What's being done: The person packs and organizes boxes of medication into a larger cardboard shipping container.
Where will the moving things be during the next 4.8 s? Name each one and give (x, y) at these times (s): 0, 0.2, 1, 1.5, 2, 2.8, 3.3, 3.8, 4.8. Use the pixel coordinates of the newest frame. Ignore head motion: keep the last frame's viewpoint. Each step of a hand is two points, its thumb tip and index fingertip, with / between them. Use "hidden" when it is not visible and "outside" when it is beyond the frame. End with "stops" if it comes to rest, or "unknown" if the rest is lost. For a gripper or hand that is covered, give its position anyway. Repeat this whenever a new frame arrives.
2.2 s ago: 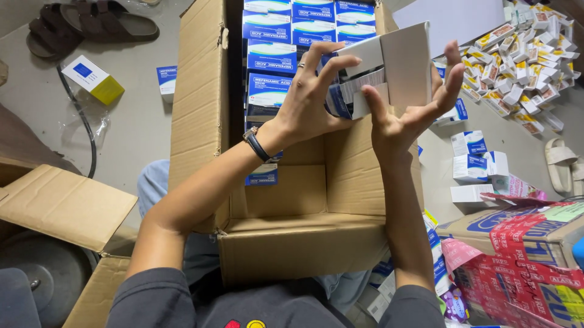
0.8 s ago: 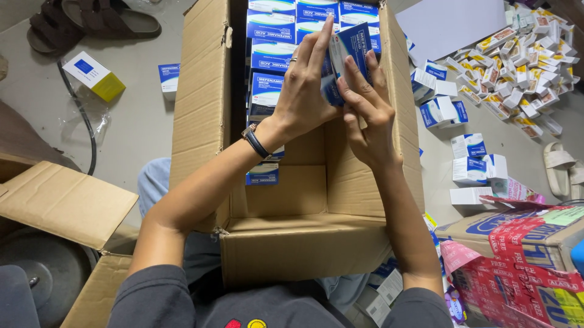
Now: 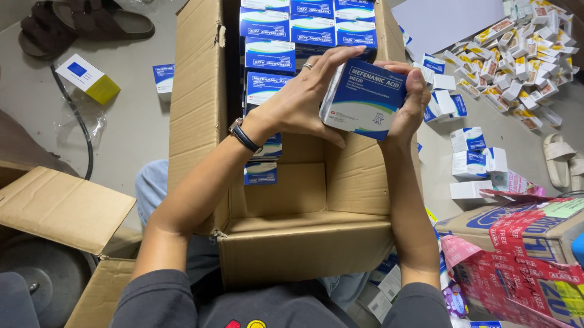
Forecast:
blue and white medicine box: (363, 98) (366, 96) (371, 90) (369, 90) (368, 85) (276, 138) (268, 129) (263, 132) (269, 134)
left hand: (345, 144)/(358, 49) (347, 126)/(354, 43) (346, 123)/(357, 44) (344, 118)/(373, 59) (354, 126)/(357, 40) (269, 143)/(260, 133) (251, 126)/(233, 118) (248, 126)/(236, 125) (422, 193)/(416, 182)
right hand: (421, 73)/(388, 72) (424, 74)/(393, 65) (401, 74)/(383, 60) (426, 70)/(375, 51) (425, 73)/(377, 60) (296, 119)/(298, 124) (281, 139)/(280, 136) (274, 138)/(281, 138) (420, 239)/(433, 234)

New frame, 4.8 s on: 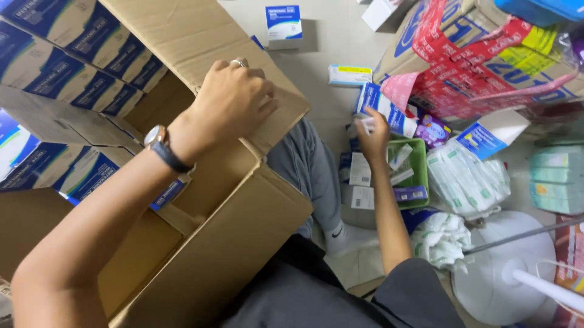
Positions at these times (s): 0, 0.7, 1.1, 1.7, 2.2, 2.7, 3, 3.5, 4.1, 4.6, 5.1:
blue and white medicine box: (284, 25) (283, 53) (320, 126) (321, 134) (322, 140) stops
blue and white medicine box: (256, 43) (256, 43) (256, 43) (251, 73) (295, 106) stops
blue and white medicine box: (355, 1) (355, 1) (355, 1) (355, 1) (347, 17) (337, 33) (291, 85) (304, 81) stops
blue and white medicine box: (372, 29) (372, 29) (372, 29) (372, 29) (372, 29) (368, 47) (329, 82) (336, 80) stops
blue and white medicine box: hidden outside outside outside outside outside outside outside outside (256, 28) hidden
blue and white medicine box: outside outside outside outside outside outside outside outside outside outside (295, 18)
left hand: (279, 100)/(270, 92) (246, 123)/(230, 123) (256, 118)/(240, 119) (247, 124)/(230, 129) (244, 141)/(225, 146) (243, 143)/(222, 147) (243, 136)/(227, 140) (246, 135)/(238, 135) (254, 147)/(240, 148) (258, 151)/(240, 155) (279, 67)/(278, 39)
right hand: (356, 121)/(365, 107) (292, 86)/(295, 45) (329, 154)/(333, 114) (264, 111)/(256, 76) (342, 38)/(356, 20) (338, 54)/(346, 35) (303, 108)/(304, 90) (257, 124)/(248, 106) (226, 41)/(224, 11) outside (304, 46)/(301, 14)

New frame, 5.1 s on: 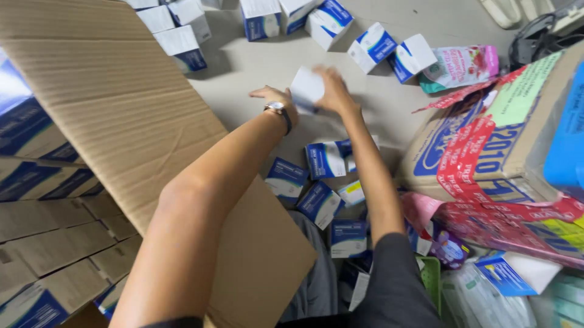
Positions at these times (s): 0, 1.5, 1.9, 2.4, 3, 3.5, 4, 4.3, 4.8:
blue and white medicine box: (412, 57) (339, 94) hidden hidden hidden hidden hidden hidden hidden
left hand: (285, 132)/(286, 99) (318, 141)/(315, 85) (113, 162)/(107, 80) outside outside outside (100, 305)/outside (110, 287)/outside (58, 283)/outside
right hand: (314, 103)/(314, 70) (352, 86)/(371, 77) (184, 153)/(225, 94) outside outside (3, 287)/(7, 201) (33, 294)/outside (42, 288)/outside (52, 272)/outside

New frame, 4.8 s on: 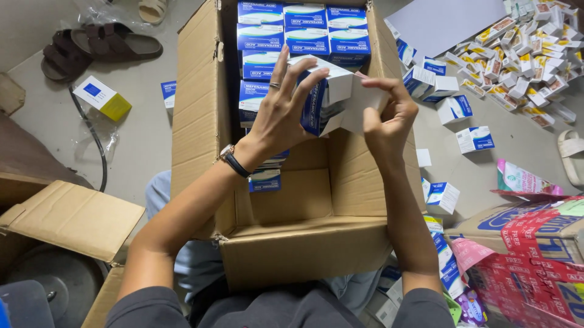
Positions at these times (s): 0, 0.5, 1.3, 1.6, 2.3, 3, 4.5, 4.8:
folded white paper leaflet: hidden hidden hidden (328, 88) (328, 88) (328, 88) (325, 100) (379, 133)
left hand: (327, 128)/(325, 71) (331, 140)/(307, 56) (322, 132)/(316, 85) (326, 132)/(314, 82) (312, 140)/(327, 69) (325, 156)/(307, 59) (328, 135)/(316, 63) (329, 137)/(316, 61)
right hand: (373, 113)/(367, 86) (344, 127)/(370, 81) (334, 145)/(341, 98) (335, 144)/(344, 89) (327, 154)/(357, 67) (347, 117)/(370, 79) (331, 111)/(329, 102) (369, 108)/(387, 102)

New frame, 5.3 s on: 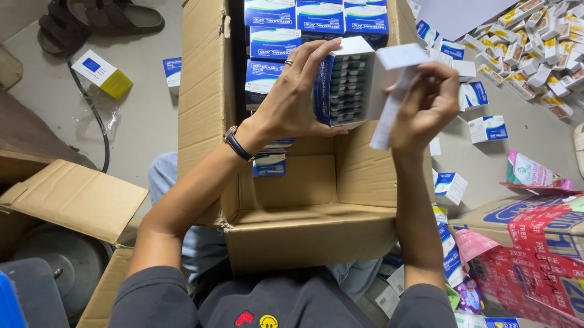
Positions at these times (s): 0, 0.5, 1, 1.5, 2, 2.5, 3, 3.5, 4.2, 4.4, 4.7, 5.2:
blue and white medicine box: (343, 87) (350, 103) (349, 106) (348, 107) (346, 108) (345, 108) (344, 106) (344, 102) (344, 99) (344, 100) (346, 99) (341, 90)
folded white paper leaflet: (394, 93) (405, 82) (403, 77) (398, 81) (394, 78) (392, 78) (388, 77) (387, 75) (387, 71) (388, 70) (390, 67) (394, 113)
left hand: (345, 130)/(336, 41) (341, 144)/(350, 59) (341, 146)/(350, 63) (341, 150)/(350, 61) (338, 151)/(348, 62) (339, 150)/(347, 61) (340, 147)/(345, 60) (340, 145)/(344, 55) (341, 145)/(343, 52) (339, 147)/(341, 54) (340, 151)/(340, 55) (345, 134)/(334, 42)
right hand: (417, 73)/(417, 68) (393, 73)/(404, 57) (380, 80)/(400, 60) (365, 91)/(391, 63) (362, 99)/(386, 64) (355, 104)/(384, 62) (348, 114)/(382, 58) (344, 115)/(381, 55) (337, 134)/(386, 50) (337, 138)/(390, 51) (335, 139)/(394, 50) (410, 84)/(438, 55)

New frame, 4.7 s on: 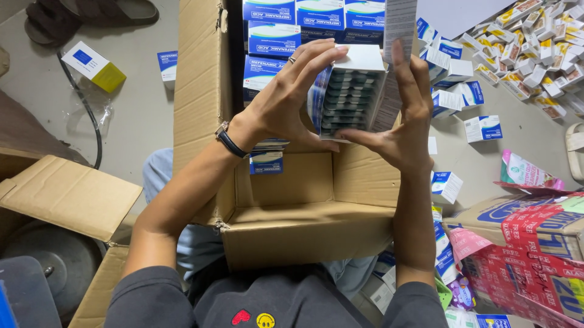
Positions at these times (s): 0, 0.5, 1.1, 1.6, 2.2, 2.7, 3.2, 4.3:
blue and white medicine box: (347, 97) (342, 87) (338, 88) (341, 92) (335, 70) (323, 53) (334, 63) (339, 69)
folded white paper leaflet: (394, 64) (401, 109) (362, 95) (353, 101) (344, 93) (336, 77) (350, 85) (351, 95)
left hand: (340, 149)/(341, 51) (346, 132)/(335, 38) (343, 129)/(333, 39) (345, 133)/(338, 48) (343, 114)/(318, 29) (342, 93)/(290, 15) (347, 106)/(308, 27) (349, 109)/(318, 34)
right hand: (335, 137)/(397, 46) (412, 81)/(442, 52) (361, 89)/(354, 85) (345, 103)/(337, 99) (333, 108)/(344, 72) (348, 103)/(356, 68) (372, 90)/(378, 82) (361, 82)/(376, 82)

